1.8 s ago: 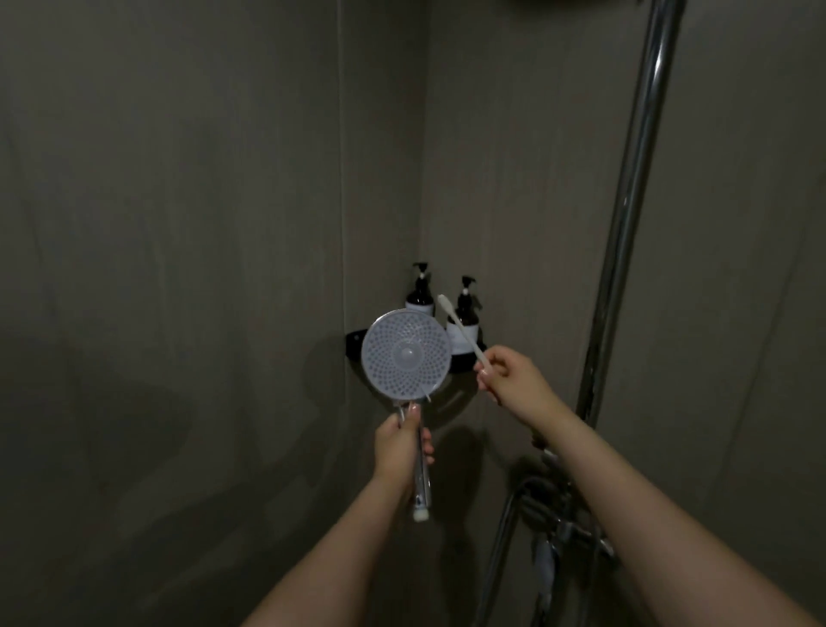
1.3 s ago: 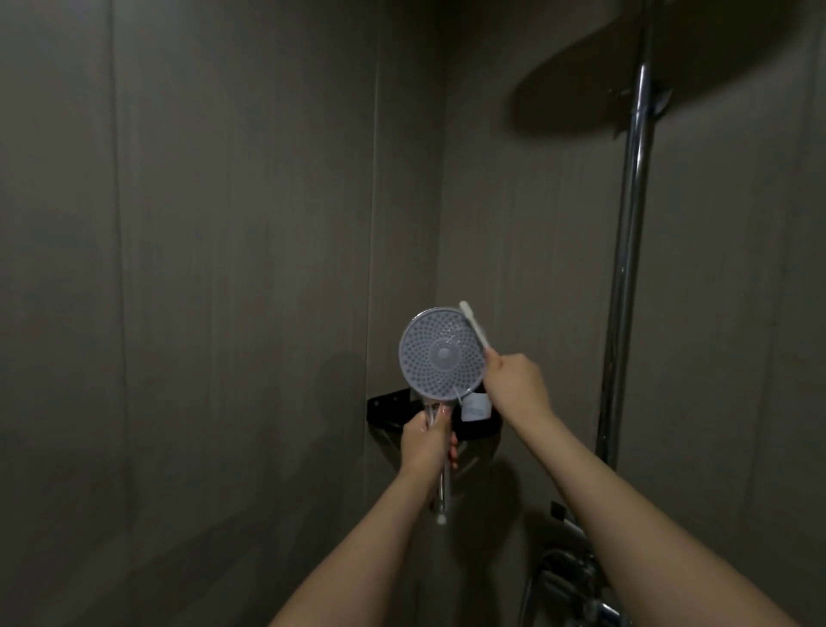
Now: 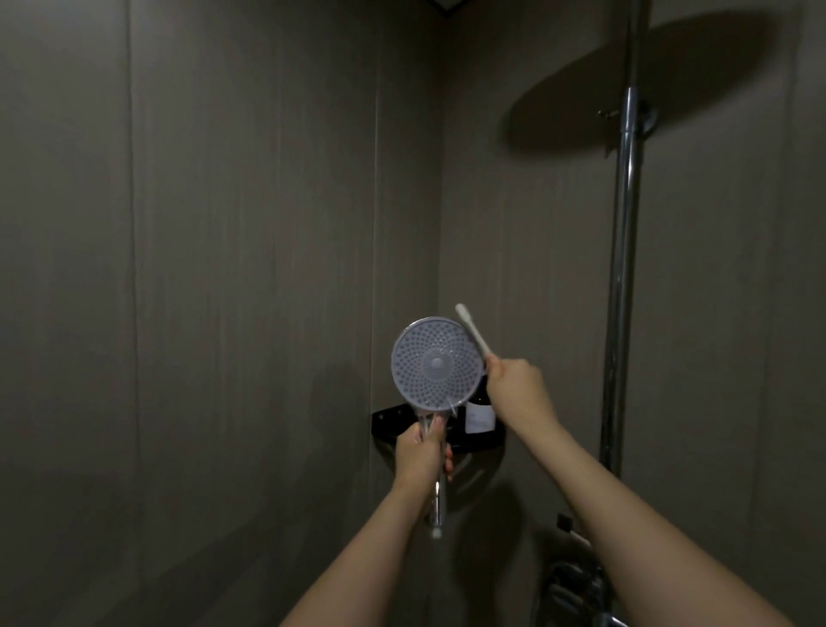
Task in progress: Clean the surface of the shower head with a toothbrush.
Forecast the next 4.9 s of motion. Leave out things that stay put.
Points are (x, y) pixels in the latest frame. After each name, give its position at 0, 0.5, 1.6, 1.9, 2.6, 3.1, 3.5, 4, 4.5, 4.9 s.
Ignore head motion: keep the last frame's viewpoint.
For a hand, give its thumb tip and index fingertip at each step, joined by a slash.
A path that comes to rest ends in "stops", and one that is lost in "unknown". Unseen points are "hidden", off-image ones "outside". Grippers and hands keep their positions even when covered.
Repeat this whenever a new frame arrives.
round chrome handheld shower head: (436, 379) (429, 377) (437, 361) (432, 363) (439, 364) (441, 370) (439, 377) (444, 365) (437, 336) (447, 271)
white toothbrush: (480, 340) (454, 369) (485, 350) (448, 389) (469, 345) (448, 374) (467, 360) (476, 353) (476, 317) (509, 263)
left hand: (440, 417)/(446, 435) (435, 416)/(443, 430) (441, 400)/(445, 418) (439, 403)/(445, 419) (444, 403)/(448, 421) (446, 411)/(453, 430) (441, 418)/(445, 437) (442, 400)/(440, 426) (431, 372)/(426, 396) (429, 317)/(420, 342)
right hand: (484, 358)/(486, 385) (471, 378)/(469, 392) (495, 365)/(499, 385) (470, 384)/(480, 405) (479, 363)/(482, 385) (469, 367)/(475, 386) (482, 364)/(498, 391) (495, 356)/(511, 380) (495, 323)/(509, 350) (532, 273)/(540, 309)

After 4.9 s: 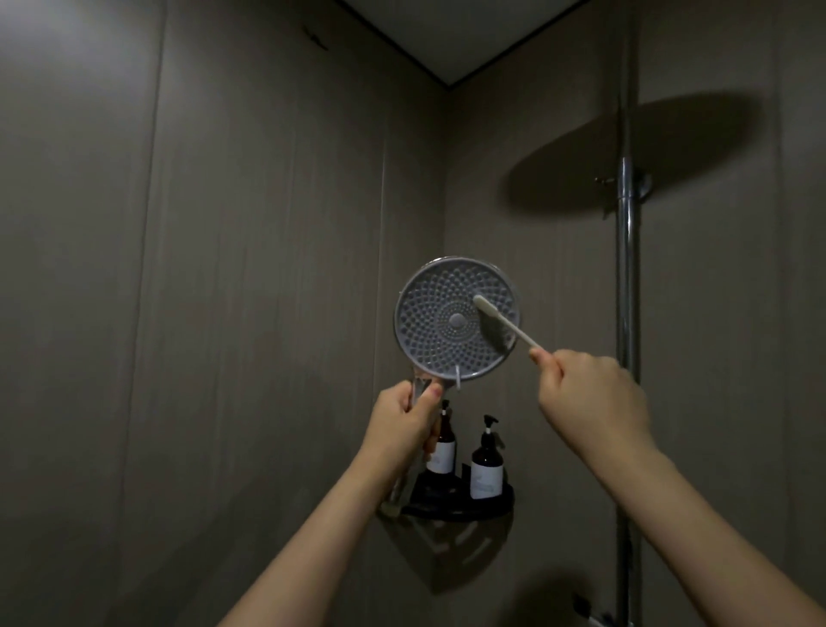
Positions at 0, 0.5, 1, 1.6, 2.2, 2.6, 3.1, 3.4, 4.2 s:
round chrome handheld shower head: (453, 336) (475, 335) (480, 344) (472, 381) (458, 403) (466, 409) (474, 417) (458, 414) (445, 383)
white toothbrush: (516, 330) (501, 336) (529, 324) (487, 410) (503, 443) (488, 465) (488, 457) (483, 497) (484, 542)
left hand: (435, 383)/(426, 410) (459, 384)/(451, 410) (466, 393)/(459, 420) (462, 424)/(458, 456) (442, 435)/(468, 474) (423, 430)/(483, 474) (424, 437)/(484, 485) (415, 437)/(475, 479) (403, 407)/(465, 446)
right hand: (539, 341)/(549, 377) (522, 347)/(533, 373) (547, 340)/(553, 365) (519, 404)/(524, 428) (519, 452)/(537, 495) (503, 468)/(535, 505) (501, 462)/(541, 500) (499, 494)/(533, 527) (501, 526)/(548, 549)

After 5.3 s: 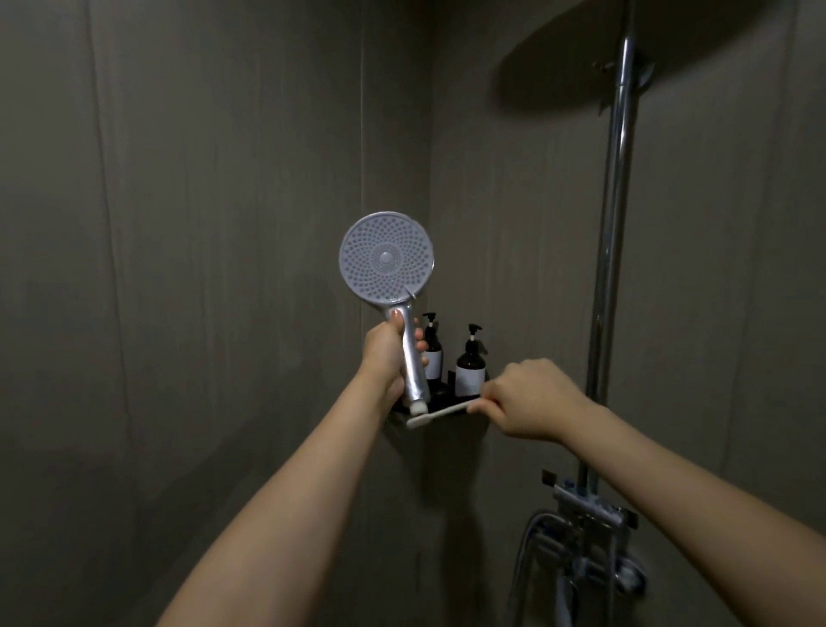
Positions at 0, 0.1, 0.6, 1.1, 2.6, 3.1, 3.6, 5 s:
round chrome handheld shower head: (388, 274) (383, 274) (362, 281) (365, 282) (444, 304) (446, 312) (454, 315) (393, 317)
white toothbrush: (449, 410) (468, 382) (459, 399) (461, 399) (478, 258) (493, 286) (517, 313) (427, 369)
left hand: (402, 313)/(420, 323) (398, 312)/(415, 321) (382, 314)/(399, 323) (381, 318)/(402, 327) (438, 347)/(441, 362) (441, 353)/(446, 368) (454, 357)/(462, 371) (395, 346)/(400, 355)
right hand: (462, 400)/(484, 403) (482, 377)/(509, 390) (478, 391)/(499, 408) (475, 397)/(503, 421) (492, 273)/(494, 302) (503, 298)/(513, 325) (528, 324)/(537, 347) (440, 375)/(444, 380)

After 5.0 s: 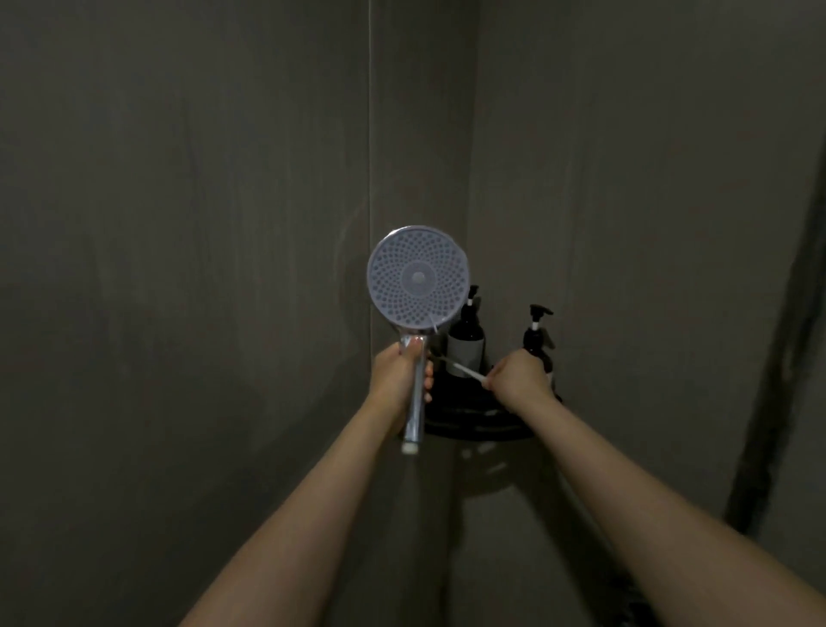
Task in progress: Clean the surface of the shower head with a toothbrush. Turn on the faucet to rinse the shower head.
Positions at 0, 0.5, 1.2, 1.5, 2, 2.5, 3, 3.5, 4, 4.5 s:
round chrome handheld shower head: (418, 293) (437, 289) (495, 353) (578, 502) outside outside outside outside outside outside
white toothbrush: (467, 371) (451, 401) (441, 395) (441, 395) hidden hidden hidden hidden hidden hidden
left hand: (420, 339)/(427, 355) (438, 328)/(444, 343) (495, 408)/(508, 424) (591, 581)/(616, 605) outside outside outside outside outside outside
right hand: (488, 382)/(493, 388) (455, 413)/(469, 401) (502, 373)/(489, 368) (591, 525)/(577, 525) outside outside outside outside outside outside

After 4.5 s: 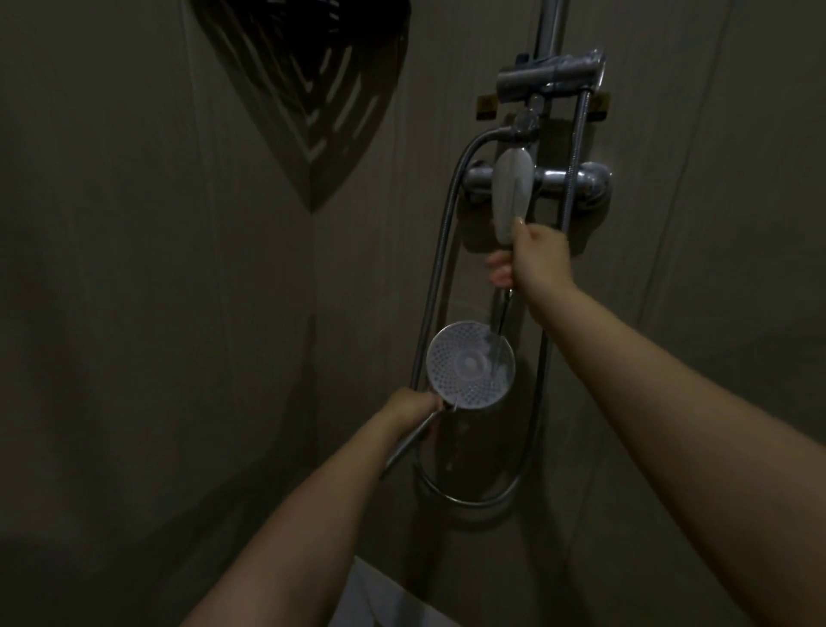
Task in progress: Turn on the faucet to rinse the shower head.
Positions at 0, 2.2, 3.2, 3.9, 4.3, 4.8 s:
round chrome handheld shower head: (463, 375) (481, 422) (482, 415) (540, 441) (564, 450) (520, 440)
left hand: (447, 400)/(442, 415) (464, 462)/(466, 400) (457, 411)/(464, 384) (439, 404)/(444, 397) (474, 405)/(468, 400) (466, 386)/(472, 391)
right hand: (514, 222)/(497, 238) (524, 417)/(522, 421) (513, 409)/(513, 409) (597, 433)/(579, 439) (622, 444)/(604, 452) (573, 432)/(552, 439)

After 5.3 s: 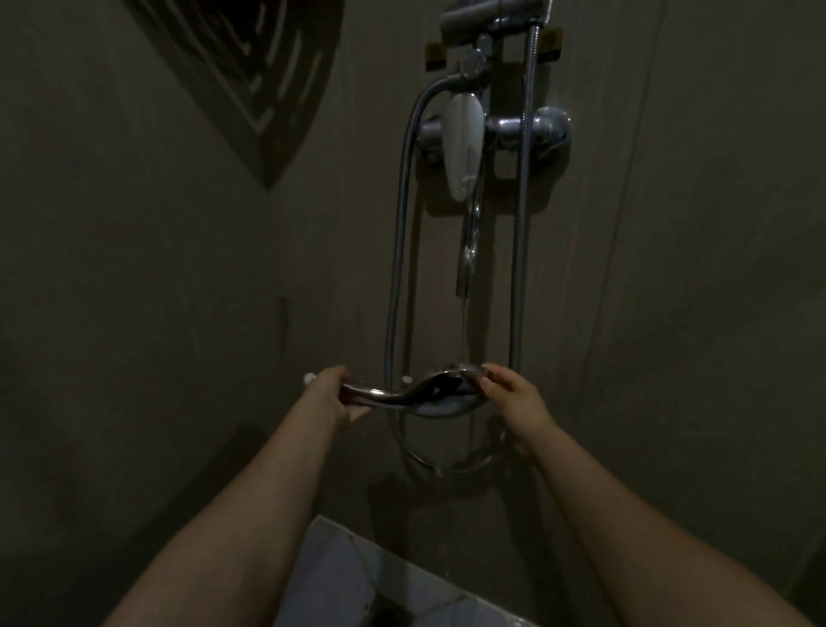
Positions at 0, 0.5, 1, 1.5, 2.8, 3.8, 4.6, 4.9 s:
round chrome handheld shower head: (432, 393) (473, 380) (549, 391) (571, 418) (428, 393) (449, 373) (450, 384) (448, 380)
left hand: (351, 374)/(356, 377) (376, 371)/(377, 373) (454, 396)/(429, 376) (463, 368)/(454, 362) (408, 370)/(402, 363) (374, 392)/(350, 408) (422, 443)/(421, 443) (419, 406)/(414, 400)
right hand: (481, 382)/(478, 368) (491, 386)/(516, 369) (570, 401)/(600, 379) (591, 437)/(608, 428) (468, 356)/(476, 369) (491, 371)/(497, 360) (464, 382)/(471, 382) (492, 369)/(480, 372)

